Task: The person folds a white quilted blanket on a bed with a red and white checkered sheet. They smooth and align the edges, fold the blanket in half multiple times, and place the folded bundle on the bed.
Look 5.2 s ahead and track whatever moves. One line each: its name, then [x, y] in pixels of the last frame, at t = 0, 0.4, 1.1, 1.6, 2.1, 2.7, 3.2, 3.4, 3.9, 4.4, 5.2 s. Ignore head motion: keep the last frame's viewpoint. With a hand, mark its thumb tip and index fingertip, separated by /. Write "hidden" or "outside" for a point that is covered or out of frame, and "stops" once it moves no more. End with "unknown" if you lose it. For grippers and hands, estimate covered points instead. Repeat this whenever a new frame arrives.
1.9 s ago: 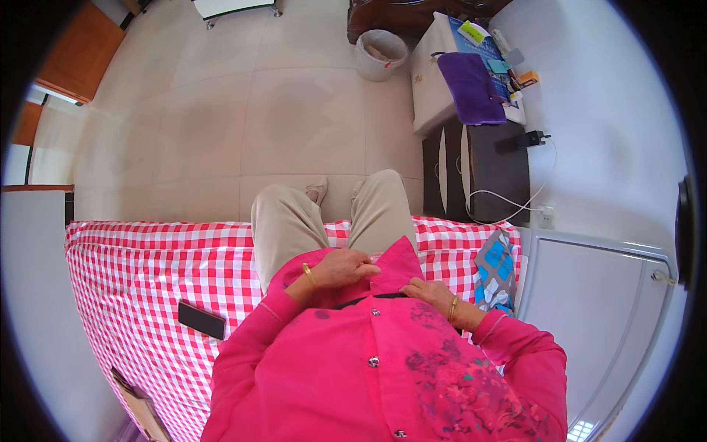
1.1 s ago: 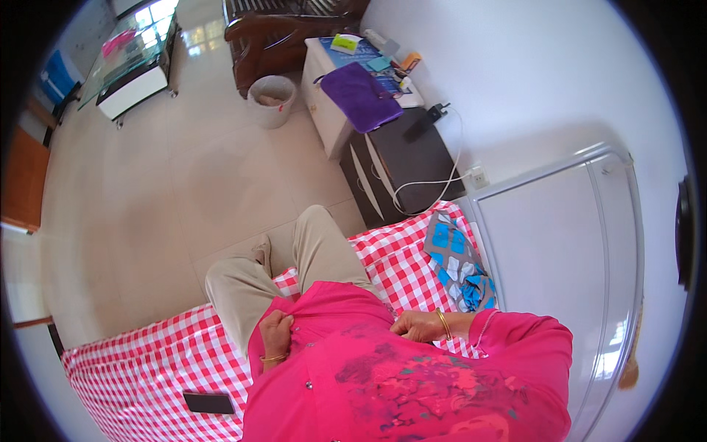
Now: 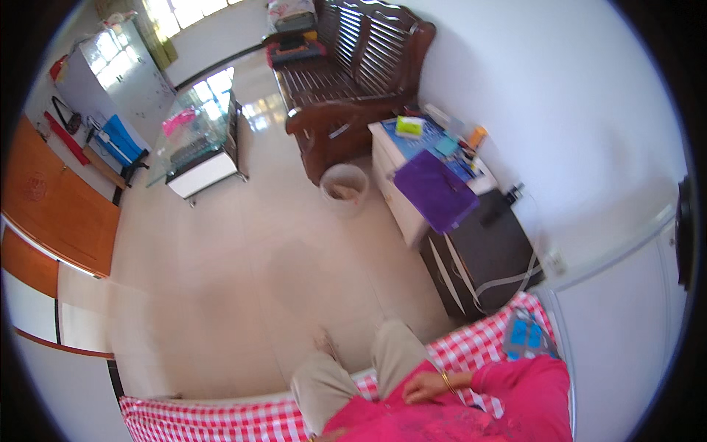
blue and gray patterned cloth: [527, 336] [527, 336] [527, 336] [527, 336] [525, 361] [568, 408] outside hidden outside outside [515, 424]
left hand: [345, 423]/[350, 414] [321, 365]/[327, 360] [363, 282]/[366, 288] [533, 325]/[530, 327] [544, 366]/[545, 358] [625, 411]/[610, 422] unknown
right hand: [410, 405]/[409, 402] [413, 384]/[409, 384] [468, 324]/[457, 336] [547, 396]/[538, 394] [505, 404]/[501, 399] [559, 428]/[563, 433] unknown

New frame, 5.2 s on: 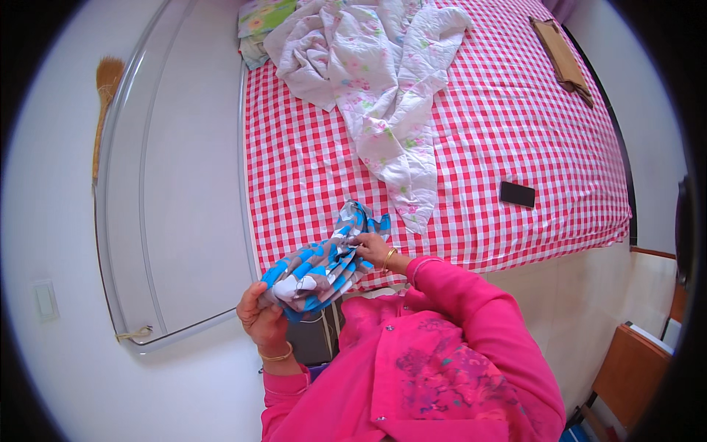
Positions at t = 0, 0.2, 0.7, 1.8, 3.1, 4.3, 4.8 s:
blue and gray patterned cloth: [323, 267] [324, 269] [318, 276] [265, 187] [322, 210] [310, 220] [271, 190]
left hand: [277, 309]/[256, 285] [281, 313]/[265, 291] [277, 319]/[262, 296] [179, 236]/[170, 221] [284, 243]/[271, 235] [310, 250]/[306, 247] [251, 212]/[248, 205]
right hand: [352, 250]/[349, 245] [349, 255]/[352, 254] [350, 275]/[344, 262] [315, 73]/[320, 74] [366, 179]/[362, 165] [328, 257]/[324, 245] [406, 250]/[408, 242]

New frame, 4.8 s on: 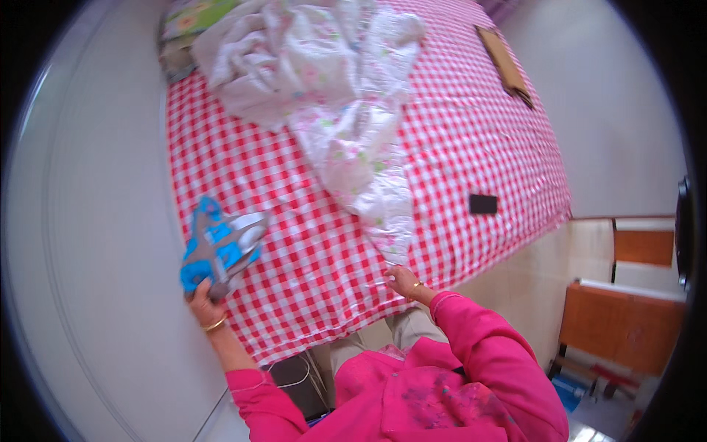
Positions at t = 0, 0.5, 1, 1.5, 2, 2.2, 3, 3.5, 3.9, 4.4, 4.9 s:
black smartphone: [483, 204] [483, 204] [481, 202] [482, 220] [536, 180] [542, 167] stops
white floral quilted blanket: [326, 88] [326, 88] [326, 88] [326, 102] [322, 75] [350, 68] [461, 79] [447, 114] [451, 112] [471, 144] [473, 166]
left hand: [204, 283]/[197, 273] [309, 290]/[304, 285] [421, 270]/[415, 267] [396, 263]/[385, 254] [363, 234]/[342, 242] [410, 210]/[401, 206] [593, 225]/[587, 222] [489, 178]/[484, 172] [406, 157]/[396, 150] [338, 330]/[330, 330] [324, 367]/[313, 372]
right hand: [385, 283]/[384, 274] [466, 226]/[469, 212] [471, 209]/[471, 197] [476, 227]/[483, 215] [528, 188]/[537, 179] [537, 176]/[545, 167] [524, 185]/[518, 176] [586, 205]/[572, 198] [583, 254]/[578, 258] [569, 227]/[567, 224] [557, 200]/[558, 196]

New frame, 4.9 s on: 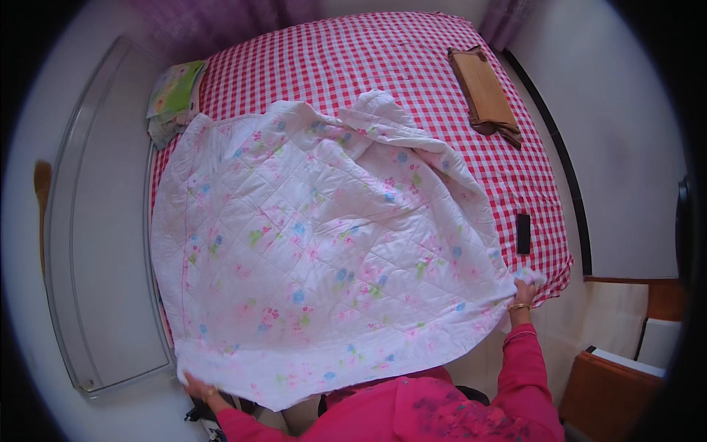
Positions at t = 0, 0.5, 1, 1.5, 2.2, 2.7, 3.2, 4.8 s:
white floral quilted blanket: [326, 249] [320, 230] [328, 223] [335, 210] [334, 211] [354, 220] [352, 232] [323, 233]
left hand: [187, 369]/[188, 372] [359, 374]/[363, 371] [278, 319]/[258, 317] [268, 318]/[260, 315] [276, 331]/[272, 324] [270, 341]/[262, 334] [267, 341]/[265, 336] [229, 337]/[226, 333]
right hand: [516, 281]/[521, 275] [410, 355]/[408, 352] [414, 271]/[412, 268] [414, 162]/[415, 145] [449, 130]/[452, 125] [492, 265]/[492, 268] [442, 290]/[446, 282] [359, 284]/[371, 264]

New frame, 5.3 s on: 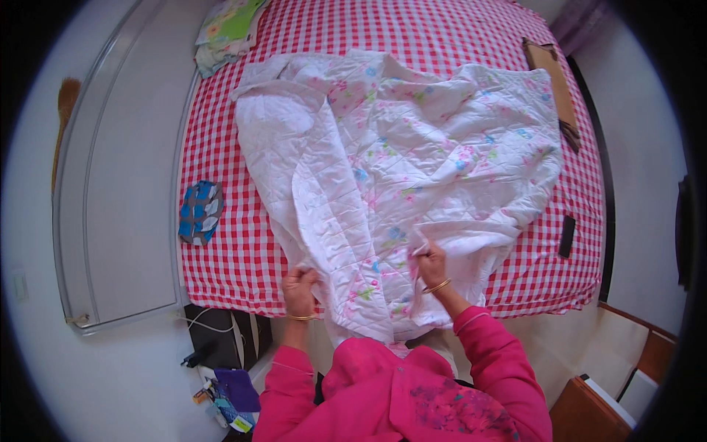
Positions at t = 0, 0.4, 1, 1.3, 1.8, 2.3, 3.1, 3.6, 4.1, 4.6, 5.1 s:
white floral quilted blanket: [387, 182] [404, 182] [445, 195] [472, 210] [487, 182] [428, 169] [449, 183] [477, 186] [491, 192] [491, 210] [505, 205]
left hand: [314, 272]/[314, 266] [393, 270]/[397, 265] [425, 268]/[422, 261] [483, 188]/[480, 190] outside unknown
right hand: [418, 254]/[413, 247] [403, 284]/[405, 259] [420, 286]/[422, 253] [443, 335]/[443, 322] [414, 300]/[413, 285] [445, 325]/[443, 319] [542, 329]/[544, 328] [505, 304]/[521, 276] [516, 315]/[520, 299] [546, 358]/[547, 349] [581, 388]/[574, 381]

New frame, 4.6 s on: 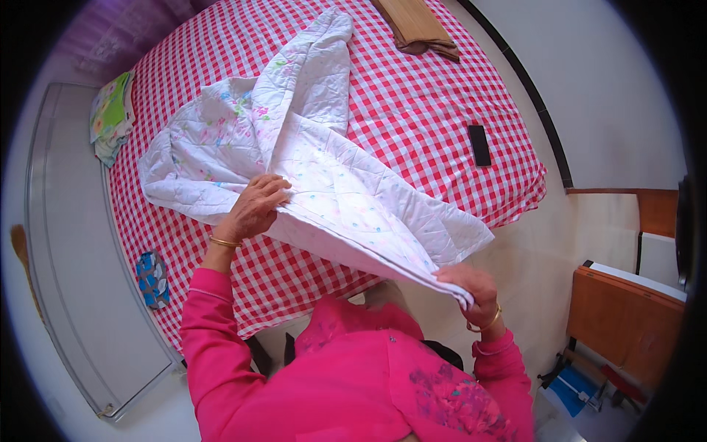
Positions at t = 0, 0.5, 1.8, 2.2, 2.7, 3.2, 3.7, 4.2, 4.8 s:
white floral quilted blanket: [304, 177] [319, 164] [250, 179] [251, 185] [293, 194] [327, 207] [331, 202] [354, 185] [361, 181]
left hand: [275, 206]/[286, 199] [302, 182]/[309, 178] [311, 257]/[304, 259] [309, 286]/[305, 276] [305, 262]/[310, 262] [356, 251]/[357, 246] [269, 227]/[269, 221] [238, 156]/[237, 156] [353, 146]/[349, 145]
right hand: [448, 290]/[442, 280] [512, 312]/[503, 304] [339, 277]/[320, 272] [373, 299]/[353, 296] [445, 334]/[426, 328] [521, 349]/[519, 343] [519, 317]/[516, 310] [490, 300]/[484, 292] [447, 252]/[439, 241]

